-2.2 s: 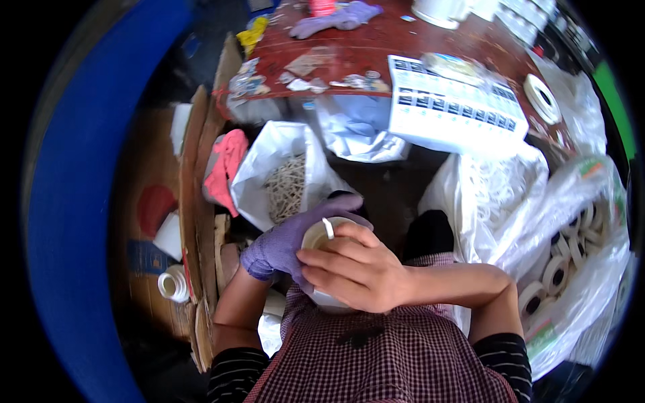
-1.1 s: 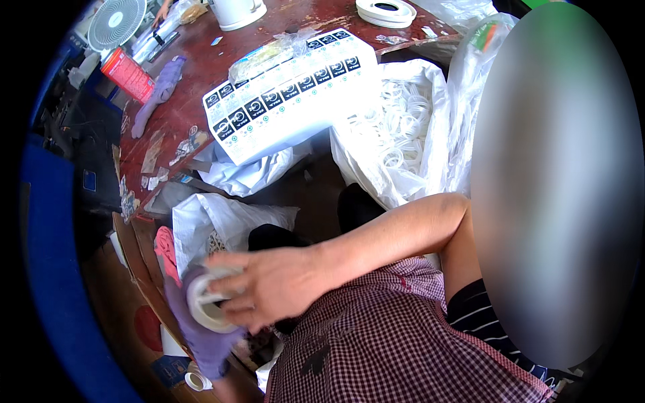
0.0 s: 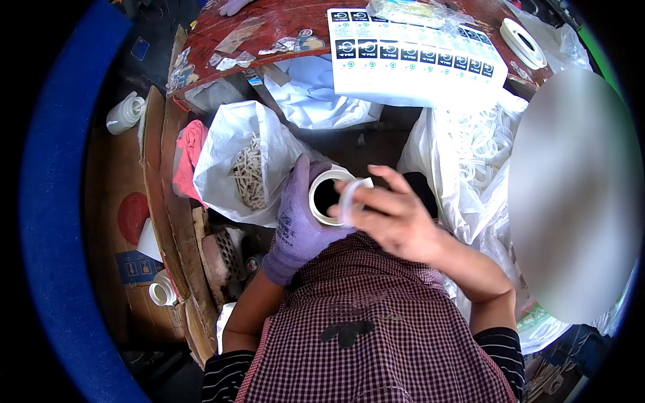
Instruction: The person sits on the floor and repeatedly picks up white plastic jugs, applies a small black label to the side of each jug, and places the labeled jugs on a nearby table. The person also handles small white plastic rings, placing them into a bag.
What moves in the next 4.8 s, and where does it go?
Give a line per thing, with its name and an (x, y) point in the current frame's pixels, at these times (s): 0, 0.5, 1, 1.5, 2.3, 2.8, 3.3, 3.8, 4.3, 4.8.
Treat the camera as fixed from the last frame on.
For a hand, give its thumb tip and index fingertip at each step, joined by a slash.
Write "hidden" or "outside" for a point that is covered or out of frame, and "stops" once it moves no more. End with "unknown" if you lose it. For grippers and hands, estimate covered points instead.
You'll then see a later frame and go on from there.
white plastic jug: (335, 198) (340, 203) (326, 191) (339, 209) (350, 173) (367, 171) (358, 177) (348, 226) stops
black and white label: hidden hidden hidden (478, 75) (479, 77) (478, 78) (486, 80) (401, 223) (361, 243) (360, 241)
left hand: (356, 217)/(321, 163) (369, 229)/(352, 174) (335, 212)/(306, 143) (299, 153)/(321, 132) (320, 105)/(335, 96) (341, 109)/(354, 99) (336, 118)/(339, 98) (347, 172)/(346, 175) stops
right hand: (360, 223)/(343, 212) (356, 218)/(351, 211) (400, 170)/(385, 161) (489, 69)/(487, 61) (487, 73)/(489, 67) (488, 74)/(488, 64) (490, 90)/(493, 86) (412, 209)/(419, 199) (364, 235)/(368, 226) (365, 233)/(369, 224)

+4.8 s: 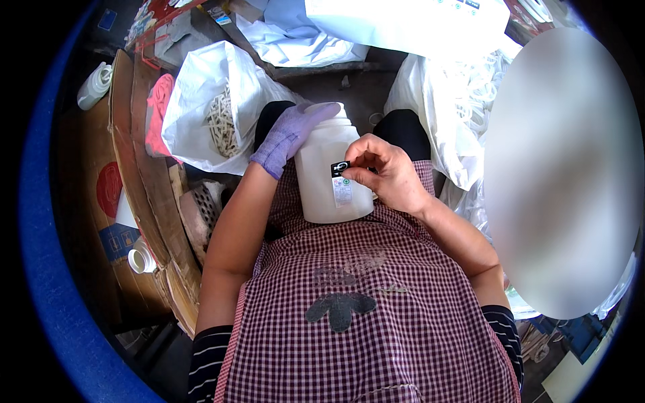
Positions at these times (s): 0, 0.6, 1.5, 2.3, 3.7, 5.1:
white plastic jug: (331, 167) (330, 167) (334, 171) (353, 118) (277, 116) (349, 115)
black and white label: (342, 184) (340, 185) (344, 188) (362, 125) (272, 109) (353, 152)
round white jug base: hidden hidden hidden (519, 205) (419, 224) (452, 114)
left hand: (331, 108)/(323, 110) (333, 110)/(323, 113) (339, 115)/(325, 119) (300, 103)/(303, 94) (243, 145)/(231, 126) (258, 153)/(256, 118)
right hand: (347, 174)/(351, 164) (346, 174)/(350, 165) (343, 167)/(360, 140) (518, 209)/(529, 202) (439, 229)/(411, 211) (476, 159)/(468, 97)

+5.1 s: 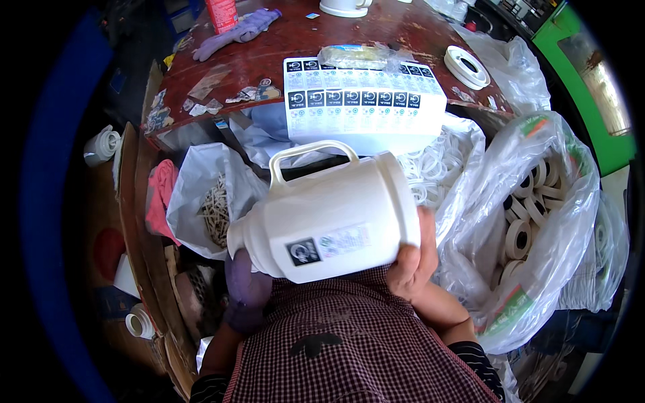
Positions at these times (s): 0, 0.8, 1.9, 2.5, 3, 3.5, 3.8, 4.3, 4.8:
white plastic jug: (322, 220) (302, 206) outside outside stops
white plastic jug: (126, 277) (126, 277) (126, 277) (126, 277) (127, 275) (106, 250) (164, 235) (280, 297) (196, 225)
black and white label: (328, 245) (299, 286) hidden hidden hidden hidden hidden hidden hidden
round white jug base: (401, 205) (332, 295) (339, 13) stops
white plastic stick: hidden hidden hidden hidden hidden (97, 215) (154, 203) (254, 257) hidden
left hand: (258, 247)/(253, 218) (217, 201)/(209, 147) (249, 242)/(248, 243) (245, 269)/(244, 270) (137, 256)/(119, 245) (121, 270)/(88, 256) (182, 277)/(129, 246) (276, 320)/(279, 227) (209, 250)/(163, 196)
right hand: (411, 238)/(405, 195) (388, 206)/(382, 177) outside (410, 12)/(408, 10) (349, 227)/(343, 225) (283, 241)/(272, 237) (199, 252)/(172, 228) (266, 314)/(266, 292) (235, 273)/(219, 254)

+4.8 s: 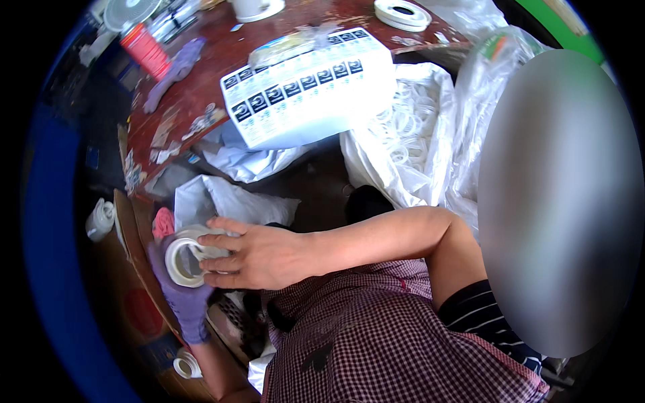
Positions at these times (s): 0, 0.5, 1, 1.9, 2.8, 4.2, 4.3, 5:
white plastic jug: (202, 258) (241, 239) (290, 242) (295, 242) (275, 244) (309, 263) (312, 266) (320, 259)
black and white label: hidden hidden hidden hidden (348, 95) (360, 219) (349, 234) (330, 271)
translucent plastic ring: hidden hidden (310, 209) (292, 244) hidden hidden hidden hidden
left hand: (216, 276)/(161, 243) (243, 263)/(186, 231) (310, 258)/(252, 220) (321, 254)/(278, 223) (269, 250)/(222, 201) (274, 223)/(280, 221) (279, 224)/(285, 220) (299, 215)/(297, 221)
right hand: (241, 289)/(221, 277) (413, 157)/(407, 153) (323, 194)/(321, 198) (309, 257)/(290, 253) (362, 108)/(353, 96) (364, 197)/(365, 192) (353, 216)/(355, 207) (332, 265)/(330, 254)

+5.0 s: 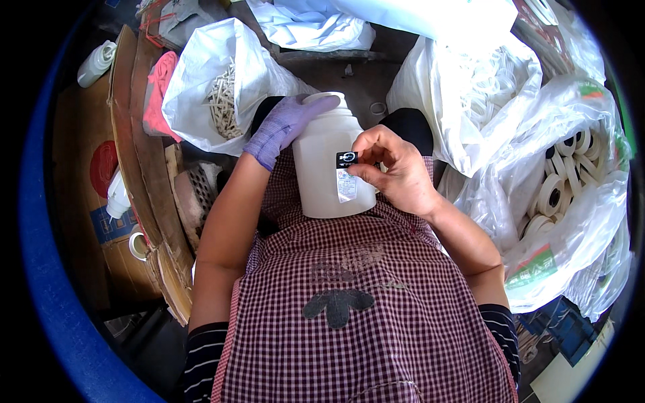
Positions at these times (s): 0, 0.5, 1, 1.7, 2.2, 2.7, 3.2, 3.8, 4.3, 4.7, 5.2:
white plastic jug: (331, 159) (330, 161) (331, 162) (328, 167) (339, 111) outside (325, 110) (374, 86) (357, 80) (318, 92) (306, 105)
black and white label: (347, 176) (344, 179) (343, 181) (344, 178) (337, 138) (321, 50) (301, 143) (349, 94) (385, 158) (289, 118) (304, 135)
round white jug base: (540, 10) (540, 10) (540, 10) (540, 10) (540, 10) (540, 10) (541, 2) (519, 36) (490, 64) (422, 55) (397, 92)
left hand: (334, 98)/(322, 106) (336, 101)/(317, 107) (338, 104)/(319, 108) (335, 115)/(313, 113) (350, 145)/(336, 41) (220, 54)/outside (259, 110)/(274, 98) (334, 129)/(312, 87) (257, 139)/(238, 99) (280, 125)/(273, 96) (239, 119)/(247, 105)
right hand: (352, 170)/(357, 156) (349, 172)/(354, 159) (347, 174)/(353, 159) (344, 208)/(352, 165) (398, 141)/(397, 114) (465, 73)/(455, 57) outside (502, 78)/(519, 38) (489, 130)/(483, 68) (414, 196)/(416, 115) (559, 103)/(516, 24)

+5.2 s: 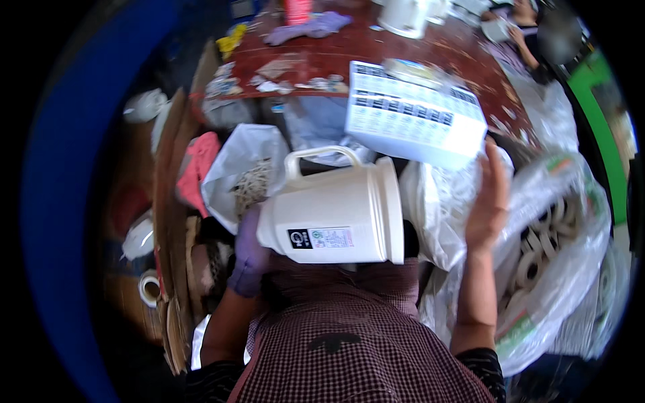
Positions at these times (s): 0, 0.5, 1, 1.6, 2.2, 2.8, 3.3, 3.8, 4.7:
white plastic jug: (324, 215) (357, 215) (369, 217) (377, 255) (333, 232) (359, 217) (362, 228) (370, 240) (352, 207)
black and white label: (321, 238) (363, 261) (368, 263) (339, 252) (316, 244) hidden hidden hidden (355, 238)
round white jug base: (391, 210) (442, 214) (440, 217) (419, 242) (383, 209) (428, 186) (423, 200) stops
left hand: (274, 216)/(279, 206) (272, 223)/(270, 198) (272, 218)/(275, 190) (328, 269)/(322, 238) (290, 251)/(288, 242) (286, 257)/(265, 213) (318, 271)/(291, 222) (322, 304)/(302, 254) (263, 207)/(278, 191)
right hand: (494, 204)/(471, 153) (461, 193)/(429, 158) (461, 198)/(424, 156) (421, 236)/(410, 230) (381, 247)/(385, 210) (441, 209)/(432, 180) (438, 216)/(420, 196) (429, 201)/(402, 204) (412, 245)/(412, 203)

